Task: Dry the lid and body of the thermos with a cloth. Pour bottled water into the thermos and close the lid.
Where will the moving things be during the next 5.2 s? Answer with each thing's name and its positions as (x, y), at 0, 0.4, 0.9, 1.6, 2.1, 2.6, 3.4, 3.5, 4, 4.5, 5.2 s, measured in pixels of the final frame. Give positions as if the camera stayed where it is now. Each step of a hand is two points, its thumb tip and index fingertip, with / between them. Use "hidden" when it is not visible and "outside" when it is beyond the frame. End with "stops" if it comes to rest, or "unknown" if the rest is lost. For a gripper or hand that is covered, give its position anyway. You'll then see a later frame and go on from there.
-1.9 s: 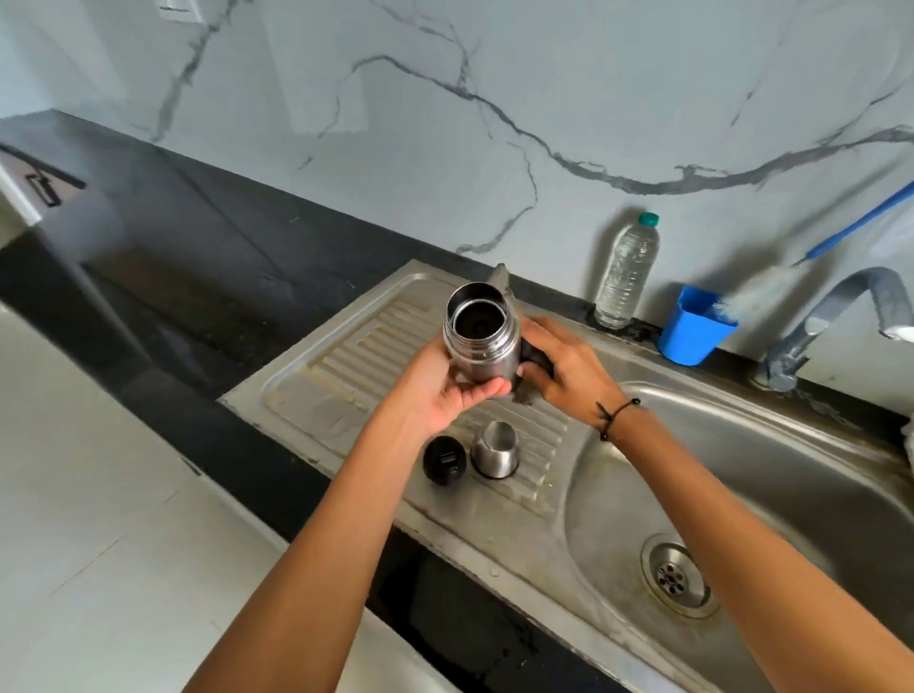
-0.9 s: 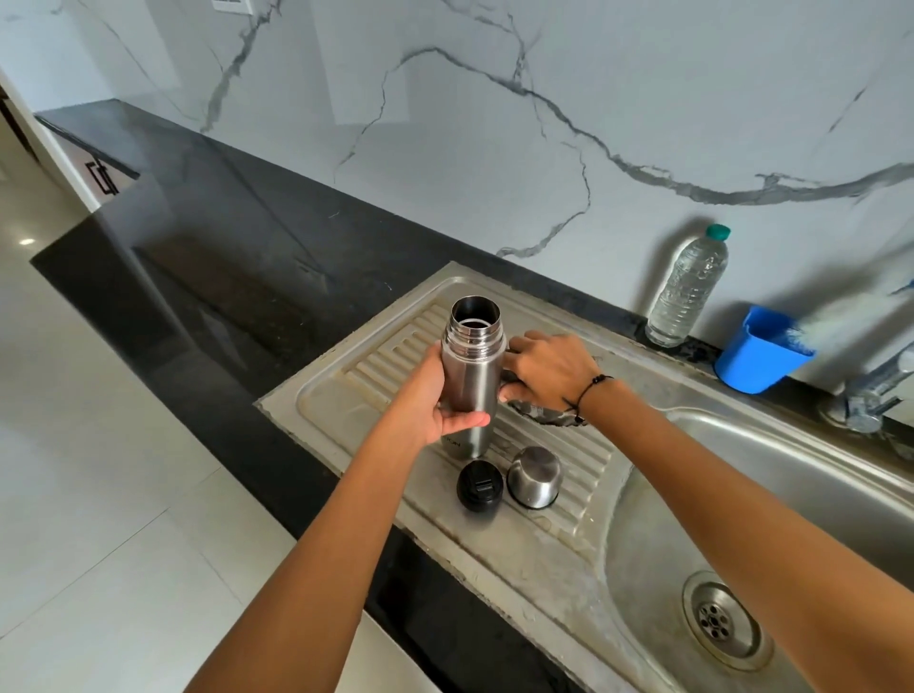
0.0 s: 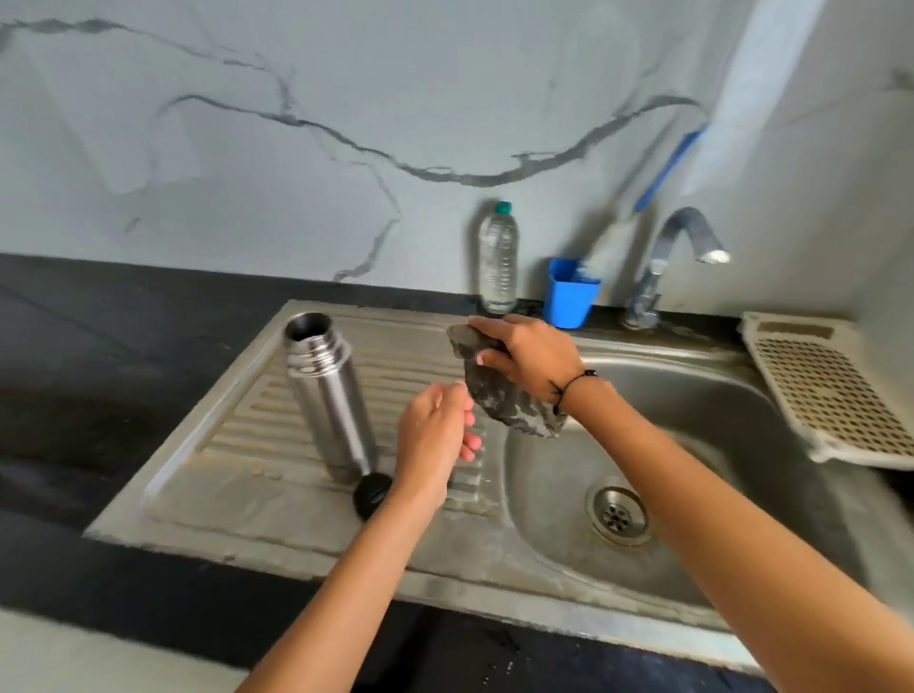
grey patterned cloth: (503, 389) (765, 403) (825, 399) (811, 396) stops
clear plastic water bottle: (498, 261) (498, 261) (498, 261) (498, 261) (500, 257) (503, 275) (546, 423) (541, 432) (489, 457) (456, 473) (468, 422)
teal bottle cap: (503, 207) (503, 207) (503, 207) (503, 207) (502, 206) (504, 226) (541, 321) (541, 331) hidden hidden hidden
left hand: (457, 388)/(471, 407) (703, 380)/(713, 393) (791, 380)/(804, 388) (594, 314)/(603, 314) (504, 259)/(498, 252) (536, 267)/(479, 253) (594, 390)/(550, 361) (593, 403)/(553, 370) (537, 434)/(501, 394) (492, 449)/(462, 412) (508, 397)/(456, 369)
right hand: (477, 350)/(468, 311) (781, 339)/(774, 330) (847, 390)/(861, 389) (616, 335)/(633, 341) (497, 210)/(507, 198) (492, 222)/(512, 223) (541, 319)/(514, 321) (545, 330)/(513, 334) (478, 373)/(471, 366) (447, 446)/(449, 431) (477, 478)/(442, 388)

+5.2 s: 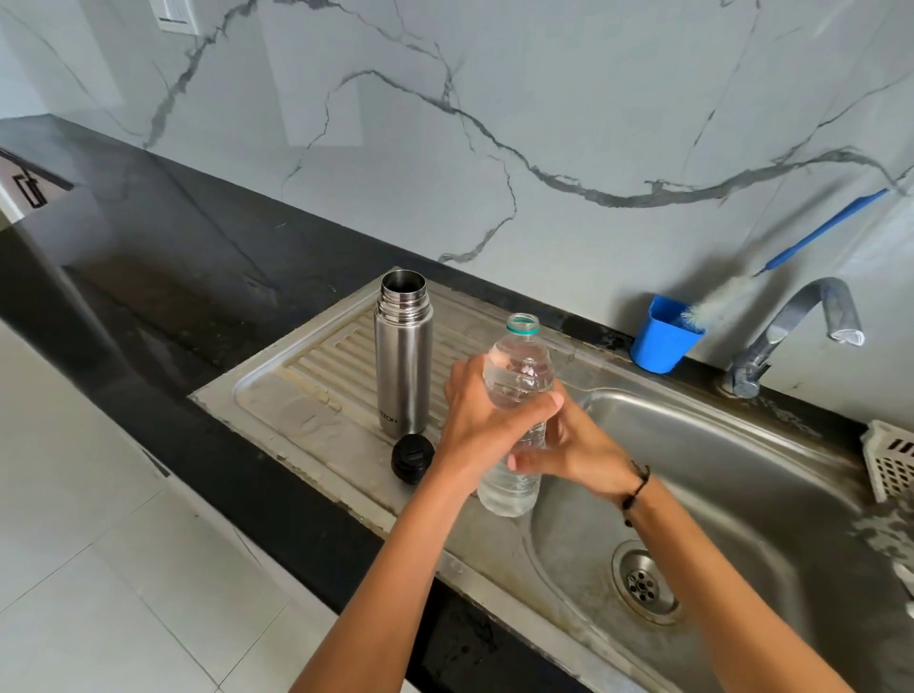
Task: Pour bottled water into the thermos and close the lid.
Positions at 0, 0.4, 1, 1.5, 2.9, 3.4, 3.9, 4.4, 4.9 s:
stainless steel thermos: (403, 364) (403, 364) (398, 346) (541, 384) (556, 408) (563, 408) (564, 407) stops
clear plastic water bottle: (516, 417) (528, 415) (541, 406) (735, 425) (851, 408) (838, 408) (839, 401) (835, 387) (835, 384)
left hand: (561, 399)/(520, 360) (436, 364)/(376, 355) (432, 337)/(391, 299) (580, 416)/(552, 337) (612, 437)/(604, 351) (621, 432)/(609, 353) (625, 430)/(611, 348) stops
right hand: (506, 467)/(501, 374) (499, 443)/(519, 372) (524, 433)/(535, 367) (684, 447)/(704, 365) (792, 434)/(789, 334) (785, 437)/(775, 340) (788, 429)/(781, 331) (783, 419)/(769, 323) (779, 410)/(761, 316)

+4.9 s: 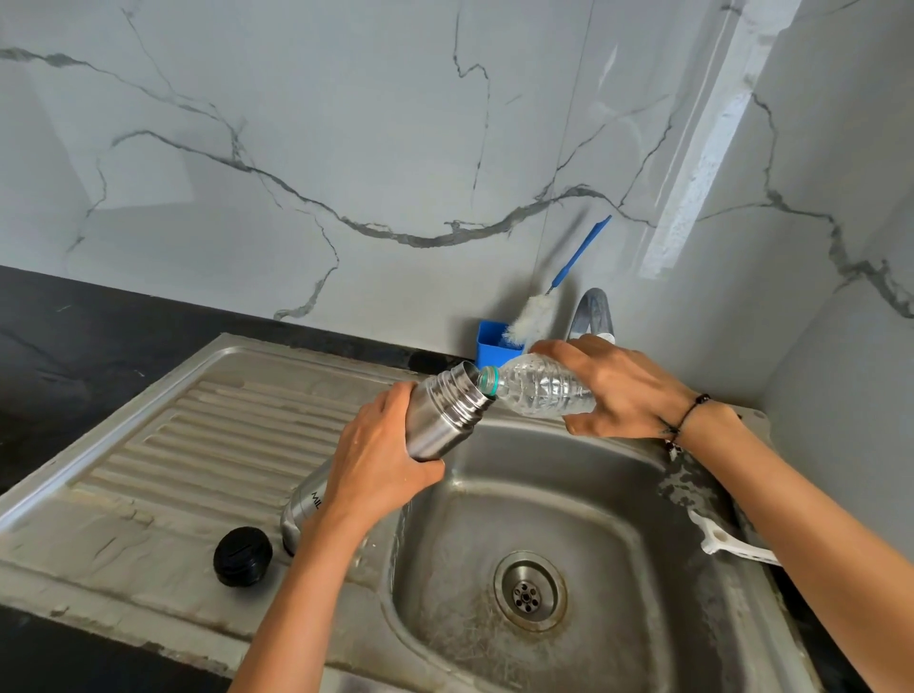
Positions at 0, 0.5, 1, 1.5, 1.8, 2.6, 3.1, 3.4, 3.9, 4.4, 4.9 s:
stainless steel thermos: (388, 450) (389, 451) (400, 446) (410, 447) (417, 447) (435, 440) (443, 436) (439, 433) (440, 432) (442, 431) (453, 436)
clear plastic water bottle: (583, 389) (582, 388) (595, 381) (608, 380) (618, 378) (637, 362) (636, 358) (630, 355) stops
left hand: (445, 465)/(419, 385) (446, 467)/(419, 384) (457, 460)/(427, 378) (468, 465)/(433, 376) (474, 464)/(440, 375) (485, 460)/(452, 371) (489, 455)/(462, 375) (484, 451)/(458, 373) (483, 451)/(460, 373) (483, 450)/(458, 371) (486, 451)/(466, 375)
right hand: (562, 415)/(532, 336) (560, 412)/(529, 332) (573, 409)/(543, 328) (583, 405)/(552, 323) (590, 402)/(558, 320) (606, 391)/(577, 307) stops

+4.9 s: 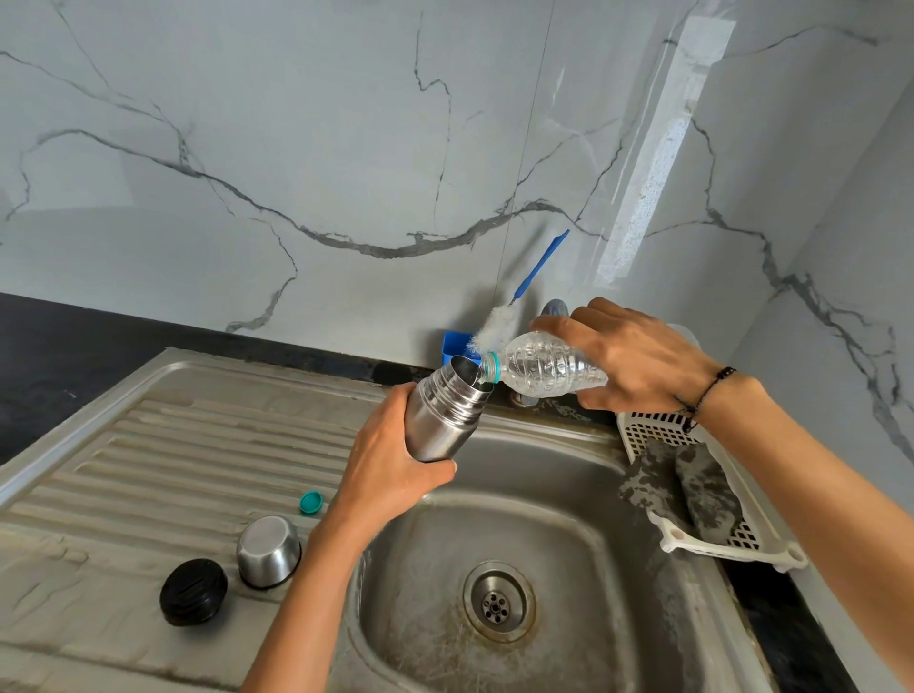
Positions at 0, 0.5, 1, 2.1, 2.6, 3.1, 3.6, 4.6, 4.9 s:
stainless steel thermos: (421, 451) (420, 463) (426, 478) (430, 497) (432, 503) (431, 503) (433, 506) (386, 517) (354, 519)
clear plastic water bottle: (591, 361) (584, 368) (586, 379) (579, 388) (582, 383) (582, 376) (579, 363) (554, 379) (509, 386)
left hand: (455, 465)/(433, 389) (451, 476)/(429, 404) (458, 491)/(436, 423) (460, 512)/(436, 447) (462, 519)/(441, 446) (462, 517)/(438, 445) (462, 521)/(439, 448) (417, 533)/(381, 459) (393, 532)/(343, 462)
right hand: (572, 397)/(535, 318) (566, 406)/(525, 327) (569, 417)/(528, 340) (567, 431)/(520, 352) (573, 422)/(522, 354) (567, 401)/(514, 344) (564, 358)/(503, 344) (543, 418)/(489, 330) (489, 425)/(451, 319)

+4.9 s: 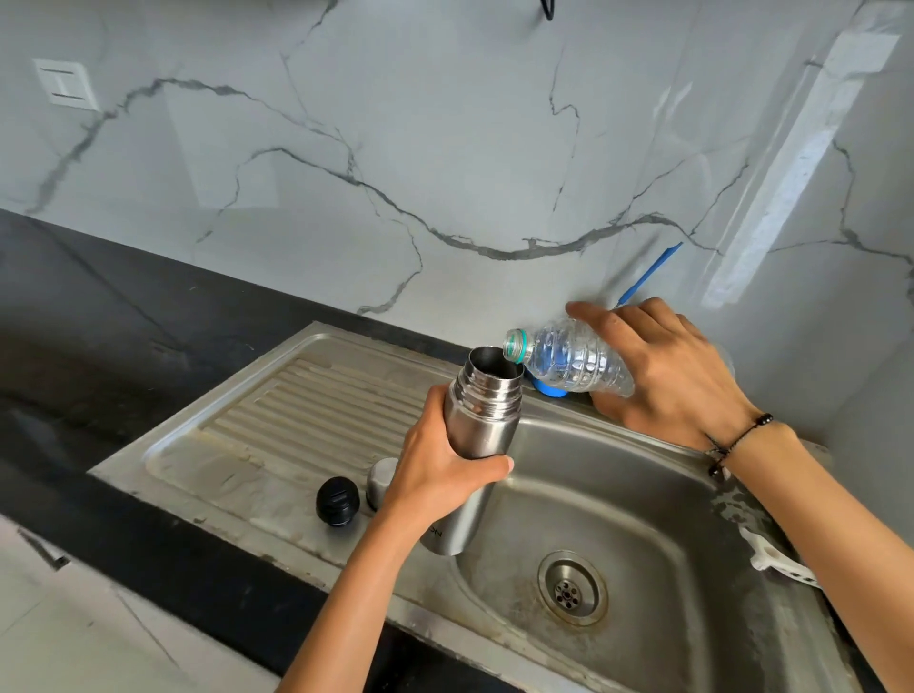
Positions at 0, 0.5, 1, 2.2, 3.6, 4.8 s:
stainless steel thermos: (473, 457) (433, 457) (420, 455) (302, 405) stops
clear plastic water bottle: (618, 363) (594, 275) (557, 282) (364, 347) (389, 362) (405, 400)
teal bottle cap: (419, 458) (419, 458) (419, 458) (419, 458) (419, 458) (424, 302)
left hand: (509, 466)/(475, 406) (477, 463)/(436, 396) (456, 458)/(418, 400) (322, 400)/(293, 360) (414, 367)/(374, 328) (445, 392)/(416, 345)
right hand: (596, 396)/(576, 302) (596, 268)/(523, 244) (568, 292)/(499, 242) (347, 378)/(374, 320) (375, 414)/(398, 331) (433, 310)/(439, 300)

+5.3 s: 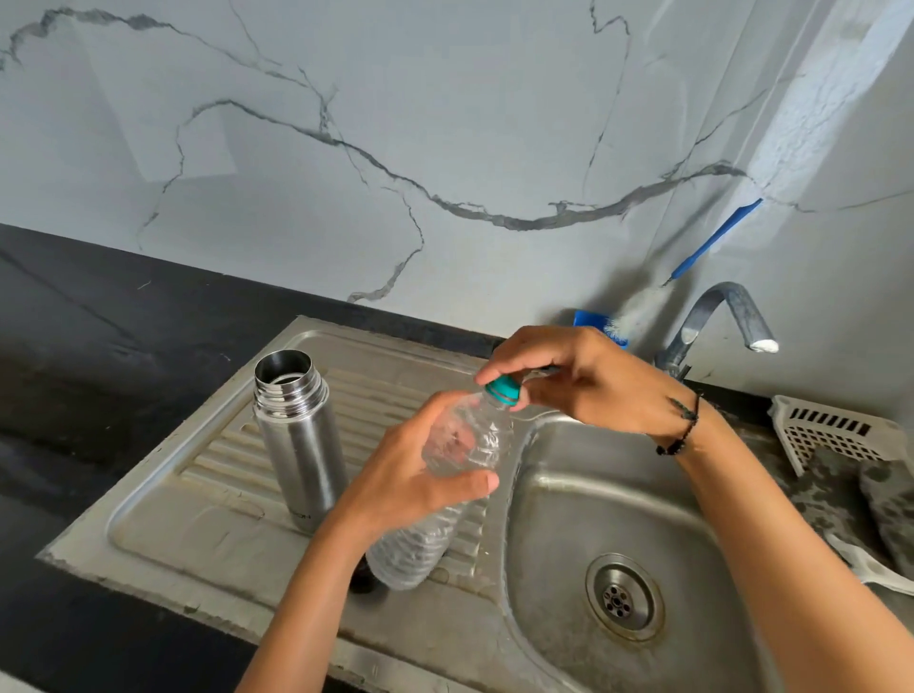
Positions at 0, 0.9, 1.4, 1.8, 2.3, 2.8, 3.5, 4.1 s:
clear plastic water bottle: (443, 486) (462, 471) (484, 366) (520, 299) (515, 297) stops
teal bottle cap: (503, 389) (524, 374) (495, 280) (537, 245) (525, 251) stops
black thermos stopper lid: (363, 577) (363, 577) hidden hidden hidden hidden (350, 567) (270, 332)
left hand: (502, 479)/(491, 394) (526, 461)/(518, 389) (517, 335)/(472, 296) (503, 330)/(492, 314) (468, 352)/(481, 338) (453, 399)/(468, 382) (306, 560)/(331, 531) (322, 396)/(243, 339)
right hand: (516, 390)/(473, 374) (530, 381)/(508, 364) (489, 405)/(501, 347) (502, 324)/(534, 300) (498, 324)/(534, 300) (475, 395)/(488, 375) (351, 582)/(350, 527) (279, 357)/(243, 287)

